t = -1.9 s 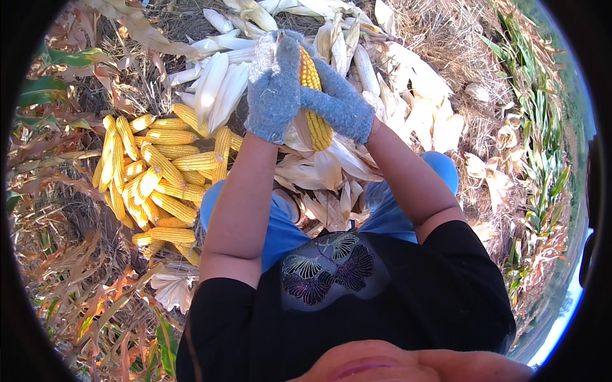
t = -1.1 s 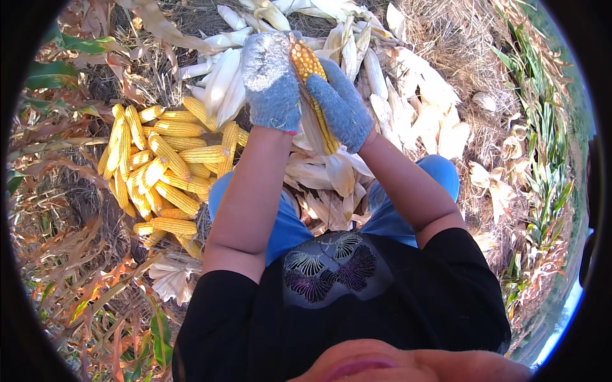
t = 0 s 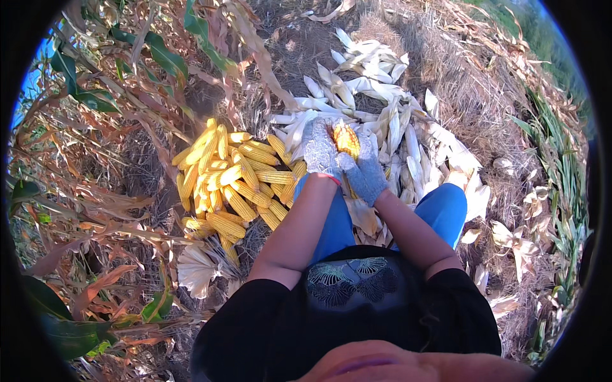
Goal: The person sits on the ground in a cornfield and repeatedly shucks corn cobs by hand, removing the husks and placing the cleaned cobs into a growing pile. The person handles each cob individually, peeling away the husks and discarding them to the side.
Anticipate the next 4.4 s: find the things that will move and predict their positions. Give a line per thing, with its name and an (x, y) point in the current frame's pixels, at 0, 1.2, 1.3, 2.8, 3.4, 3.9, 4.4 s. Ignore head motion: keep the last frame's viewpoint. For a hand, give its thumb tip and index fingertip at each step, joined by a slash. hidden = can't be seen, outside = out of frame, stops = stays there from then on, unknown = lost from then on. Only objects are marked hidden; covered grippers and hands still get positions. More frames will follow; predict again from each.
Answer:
yellow corn cob: (347, 145) (426, 120) (424, 122) (375, 133) (354, 127) (349, 132) (383, 148)
pale corn husk bunch: (361, 212) (374, 203) (374, 208) (380, 228) (359, 200) (359, 200) hidden
left hand: (320, 118)/(330, 119) (417, 165)/(407, 133) (416, 170)/(411, 140) (410, 212)/(421, 189) (339, 99)/(347, 95) (324, 91)/(334, 95) (338, 90)/(341, 94)
right hand: (339, 155)/(346, 133) (444, 101)/(430, 95) (447, 100)/(430, 94) (379, 137)/(371, 129) (368, 149)/(375, 126) (361, 157)/(357, 144) (386, 144)/(383, 150)

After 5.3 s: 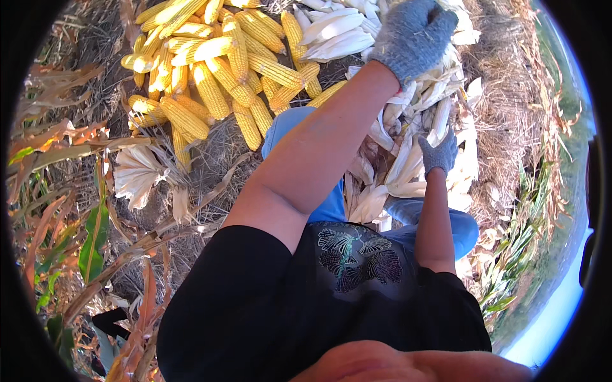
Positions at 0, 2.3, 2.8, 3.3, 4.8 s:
right hand: (420, 141)/(451, 130) (469, 208)/(479, 199) (344, 176)/(343, 166) (377, 179)/(382, 181) (506, 141)/(500, 122)

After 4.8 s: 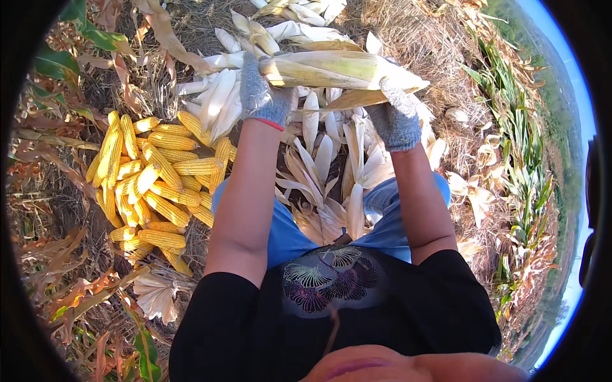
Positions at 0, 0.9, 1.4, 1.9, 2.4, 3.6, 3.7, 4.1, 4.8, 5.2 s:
large ear of corn: (337, 72) (283, 101) (307, 120) (320, 136) hidden (272, 94) (262, 88) (242, 95) (239, 68) (241, 83)
tan outer corn husk bunch: (354, 84) (293, 123) (308, 137) (317, 149) hidden (297, 101) (289, 91) (266, 89) (269, 61) (264, 81)
left hand: (243, 56)/(272, 49) (231, 46)/(245, 48) (302, 60)/(288, 66) (333, 83)/(315, 83) (384, 143)/(363, 127) (195, 73)/(210, 65) (192, 73)/(209, 64) (180, 103)/(195, 88) (209, 77)/(224, 58) (257, 76)/(248, 56)
right hand: (389, 80)/(377, 67) (306, 161)/(305, 142) (302, 163)/(303, 153) (301, 166)/(299, 153) (296, 173)/(295, 158) (300, 137)/(311, 72) (290, 136)/(303, 58) (275, 118)/(261, 69) (277, 89)/(244, 33) (282, 87)/(239, 43)

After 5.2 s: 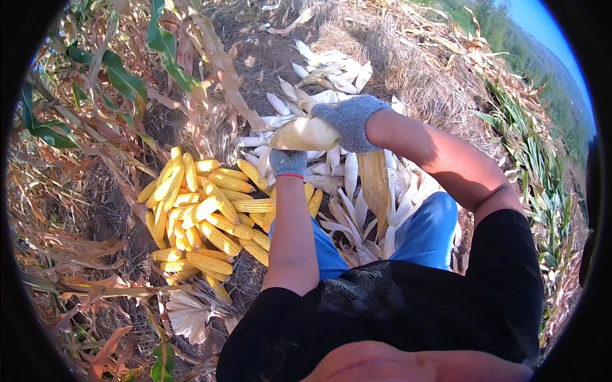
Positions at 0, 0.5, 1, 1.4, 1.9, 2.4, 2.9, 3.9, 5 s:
large ear of corn: (305, 135) (301, 131) (309, 131) (321, 165) (338, 128) (340, 141) (334, 178) (325, 141) (338, 143)
tan outer corn husk bunch: (320, 135) (317, 125) (326, 126) (344, 166) (363, 112) (363, 130) (389, 111) hidden hidden
white inner corn husk bunch: hidden hidden hidden hidden hidden hidden (337, 187) (330, 147) (343, 149)
left hand: (312, 134)/(304, 118) (291, 127)/(286, 115) (289, 128)/(292, 116) (263, 140)/(279, 130) (310, 131)/(315, 122) (304, 135)/(310, 124) (297, 132)/(311, 122) (288, 106)/(311, 104) (309, 116)/(312, 116)
right hand: (339, 133)/(313, 105) (330, 127)/(304, 103) (333, 131)/(316, 110) (354, 185)/(350, 151) (383, 129)/(383, 132) (388, 150)/(382, 147) (415, 120)/(413, 129) (340, 162)/(334, 152) (345, 173)/(354, 146)

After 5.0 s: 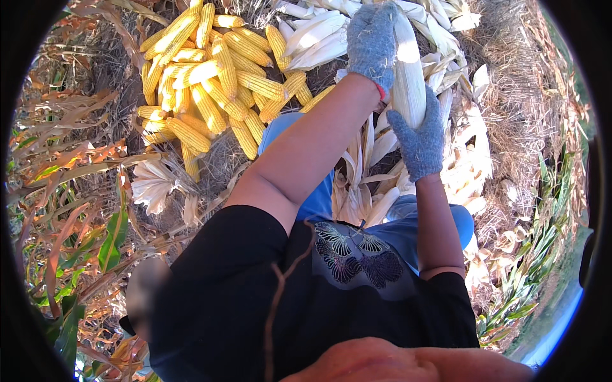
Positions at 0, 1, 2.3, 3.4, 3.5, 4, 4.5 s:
large ear of corn: (406, 72) (439, 67) (428, 85) (426, 104) (419, 110) (419, 101) (417, 97)
white inner corn husk bunch: (408, 84) (446, 72) (445, 86) (368, 179) (372, 188) (375, 192) (380, 192)
left hand: (386, 14)/(391, 16) (414, 20)/(409, 9) (404, 40)/(414, 42) (426, 60)/(424, 39) (436, 63)/(436, 57) (409, 38)/(420, 39) (409, 52)/(422, 59)
right hand: (391, 114)/(423, 88) (419, 102)/(409, 95) (414, 92)/(440, 82) (415, 97)/(427, 90) (406, 99)/(417, 85) (431, 90)/(421, 79) (431, 94)/(423, 77)

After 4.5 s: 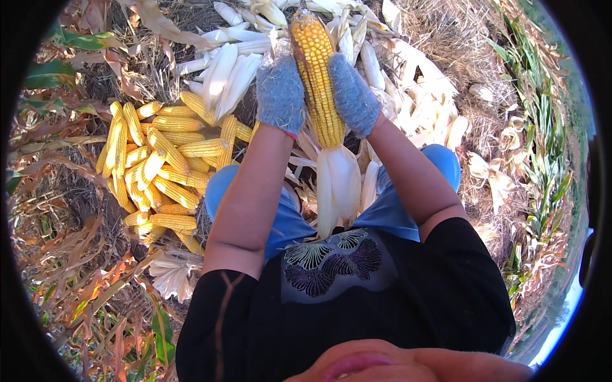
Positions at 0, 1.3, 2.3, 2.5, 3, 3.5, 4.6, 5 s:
large ear of corn: (318, 80) (323, 79) (310, 82) (323, 75) (402, 40) (383, 45) (303, 100) hidden
white inner corn husk bunch: (338, 186) (300, 176) (322, 170) (323, 171) (343, 116) (359, 151) (321, 182) (249, 198)
left hand: (282, 47)/(301, 44) (244, 38)/(254, 42) (262, 33)/(285, 27) (238, 36)/(260, 32) (296, 67)/(273, 43) (368, 100)/(347, 57) (388, 141)/(393, 131) (257, 133)/(268, 110)
right hand: (325, 69)/(314, 58) (322, 72)/(323, 61) (303, 98)/(303, 65) (324, 72)/(318, 53) (408, 34)/(407, 23) (415, 28)/(381, 18) (305, 103)/(306, 94) (180, 100)/(173, 100)

